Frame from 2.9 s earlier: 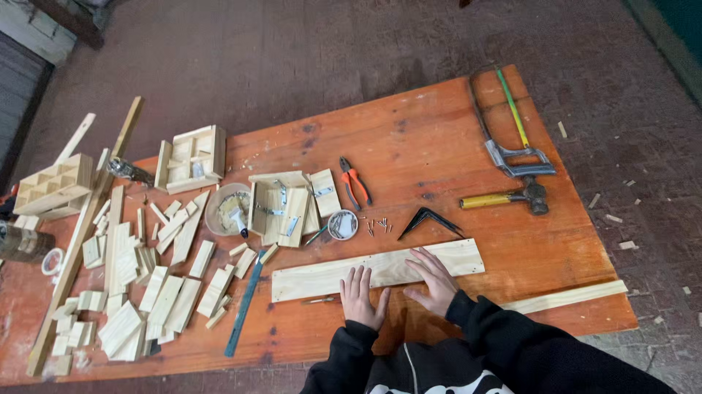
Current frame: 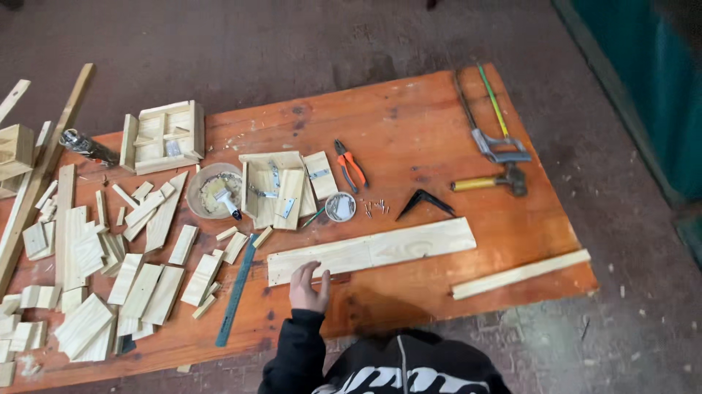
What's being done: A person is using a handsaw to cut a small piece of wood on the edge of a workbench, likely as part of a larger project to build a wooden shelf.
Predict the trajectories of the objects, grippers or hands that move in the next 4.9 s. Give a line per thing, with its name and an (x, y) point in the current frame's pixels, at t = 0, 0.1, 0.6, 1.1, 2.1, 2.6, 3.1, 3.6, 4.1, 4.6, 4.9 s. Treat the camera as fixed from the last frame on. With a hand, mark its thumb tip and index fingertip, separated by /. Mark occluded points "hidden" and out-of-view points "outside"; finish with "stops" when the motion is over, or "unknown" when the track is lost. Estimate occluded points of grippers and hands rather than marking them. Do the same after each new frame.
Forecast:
thin pale wooden strip: (521, 274) (521, 274) (521, 274) (521, 274) (521, 274) (521, 274) (521, 281) (517, 274) (546, 269) (519, 276) (517, 276)
left hand: (327, 271)/(320, 264) (331, 274)/(323, 266) (374, 275)/(360, 252) (374, 268)/(352, 243) (346, 298)/(330, 271) (346, 307)/(329, 274) (410, 322)/(406, 302) (487, 293)/(494, 279) (533, 283)/(537, 266) (576, 267)/(566, 252) (570, 250)/(560, 246)
right hand: (684, 364)/(663, 360) (636, 365)/(621, 362) (391, 282)/(392, 256) (395, 254)/(397, 229) (389, 277)/(399, 256) (397, 279)/(406, 256) (476, 294)/(482, 282) (533, 299)/(534, 276) (568, 289)/(570, 270) (593, 253)/(591, 244) (579, 230)/(574, 223)

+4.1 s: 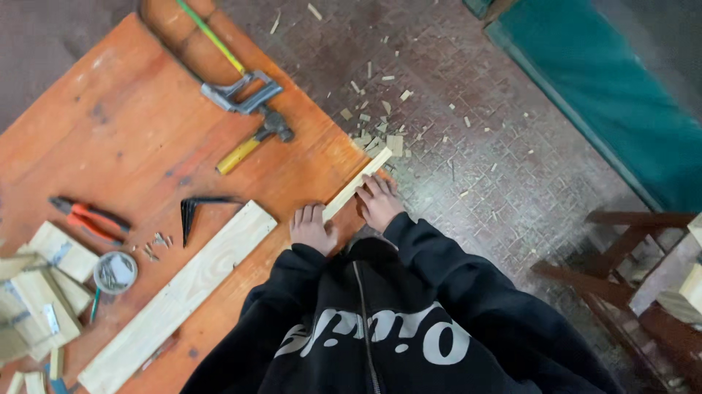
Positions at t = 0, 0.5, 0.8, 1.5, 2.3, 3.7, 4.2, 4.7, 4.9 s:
hacksaw with grey handle: (214, 60) (214, 60) (214, 60) (202, 53) outside (427, 130) (413, 120) (416, 131) (414, 123)
thin pale wooden strip: (346, 194) (327, 208) (324, 206) (319, 188) (324, 191) (347, 201) (347, 189) (384, 149) (385, 147)
left hand: (330, 225)/(325, 208) (362, 181)/(349, 170) (349, 168)/(341, 170) (344, 166)/(339, 166) (344, 161)/(335, 169) (376, 176)/(370, 166) stops
right hand: (364, 208)/(358, 189) (363, 165)/(358, 156) (343, 148)/(339, 141) (262, 97)/(237, 96) (296, 11)/(317, 21) (474, 172)/(474, 191) (459, 169)/(461, 188) (463, 177)/(467, 197) (457, 171)/(460, 193)

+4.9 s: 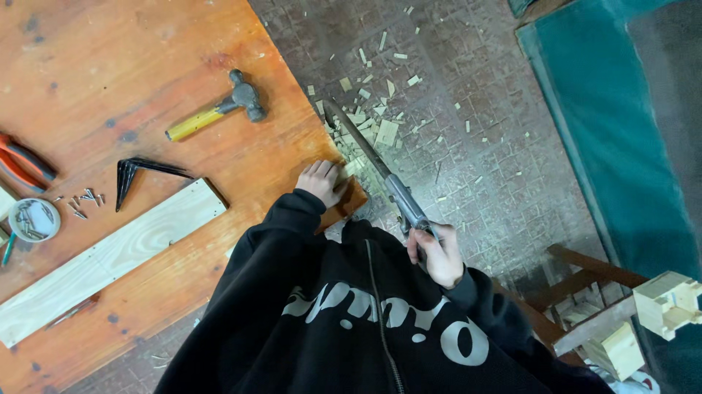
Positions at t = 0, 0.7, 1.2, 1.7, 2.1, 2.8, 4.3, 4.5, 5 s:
hacksaw with grey handle: (381, 170) (373, 168) (375, 164) (371, 158) (374, 160) (355, 133) (353, 132) (345, 120) (370, 155)
right hand: (415, 229)/(412, 253) (405, 215)/(405, 242) (407, 209)/(404, 242) (405, 199)/(413, 242) (401, 222)/(409, 233) (366, 176)/(379, 196) (359, 180)/(376, 191) (352, 163)/(364, 176) (381, 207)/(398, 226)

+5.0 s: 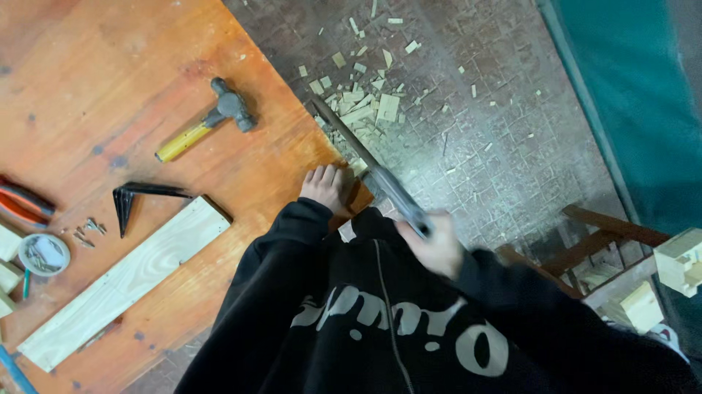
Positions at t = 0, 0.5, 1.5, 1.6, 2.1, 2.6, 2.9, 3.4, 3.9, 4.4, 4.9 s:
hacksaw with grey handle: (371, 164) (409, 206) (356, 139) (357, 140) (362, 147) (341, 121) (382, 170) (339, 119) (370, 154) (399, 187) (340, 119)
right hand: (388, 219)/(407, 238) (438, 270)/(449, 284) (381, 193)/(396, 210) (381, 194)/(397, 211) (382, 206)/(401, 201) (357, 171)/(372, 182) (398, 232)/(419, 248) (357, 169)/(371, 182) (384, 211)/(398, 217) (432, 249)/(440, 269) (355, 163)/(367, 191)

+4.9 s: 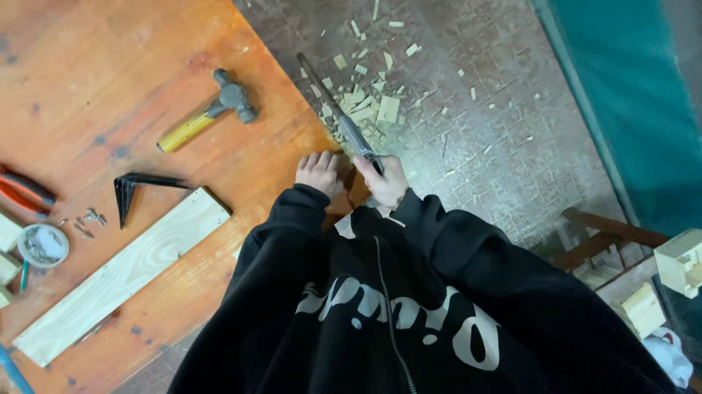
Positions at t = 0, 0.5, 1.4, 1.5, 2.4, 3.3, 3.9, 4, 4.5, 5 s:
hacksaw with grey handle: (340, 114) (395, 167) (364, 143) (347, 129) (338, 106) (355, 135) (340, 114) (361, 146) (381, 155) (400, 182)
thin pale wooden strip: (348, 160) (354, 156) (353, 159) (352, 161) (352, 155) (355, 161) (352, 157) (251, 232) (360, 159) (355, 159)
left hand: (336, 176)/(335, 163) (342, 170)/(336, 164) (345, 170)/(336, 167) (343, 169)/(337, 165) (339, 173)/(338, 165) (336, 176)/(339, 160) (339, 178)/(340, 164) (350, 185)/(353, 174) (349, 173)/(344, 168) (350, 174)/(339, 166)
right hand: (354, 158)/(366, 185) (422, 208)/(441, 251) (382, 176)/(402, 222) (356, 154)/(372, 193) (354, 146)/(367, 178) (382, 186)/(393, 211) (354, 163)/(368, 186) (379, 178)/(390, 200) (400, 203)/(414, 238) (429, 236)/(460, 283)

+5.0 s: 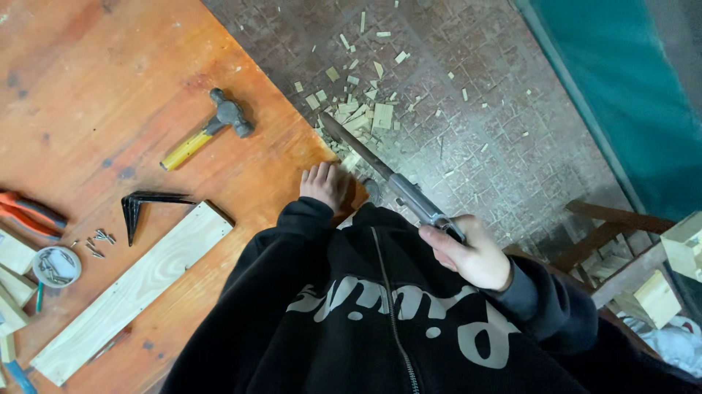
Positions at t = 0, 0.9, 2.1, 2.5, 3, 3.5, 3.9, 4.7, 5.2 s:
hacksaw with grey handle: (389, 175) (372, 156) (347, 144) (353, 147) (390, 179) (367, 157) (347, 138) (347, 137) (364, 157)
left hand: (346, 176)/(334, 170) (343, 187)/(338, 171) (344, 187)/(341, 179) (343, 186)/(341, 180) (345, 190)/(344, 170) (341, 189)/(340, 178) stops
right hand: (421, 225)/(454, 268) (396, 210)/(392, 213) (363, 191)/(377, 204) (367, 199)/(380, 202) (421, 242)/(427, 256) (384, 216)/(396, 220) (360, 191)/(379, 188) (361, 190)/(374, 199) (399, 207)/(403, 218)

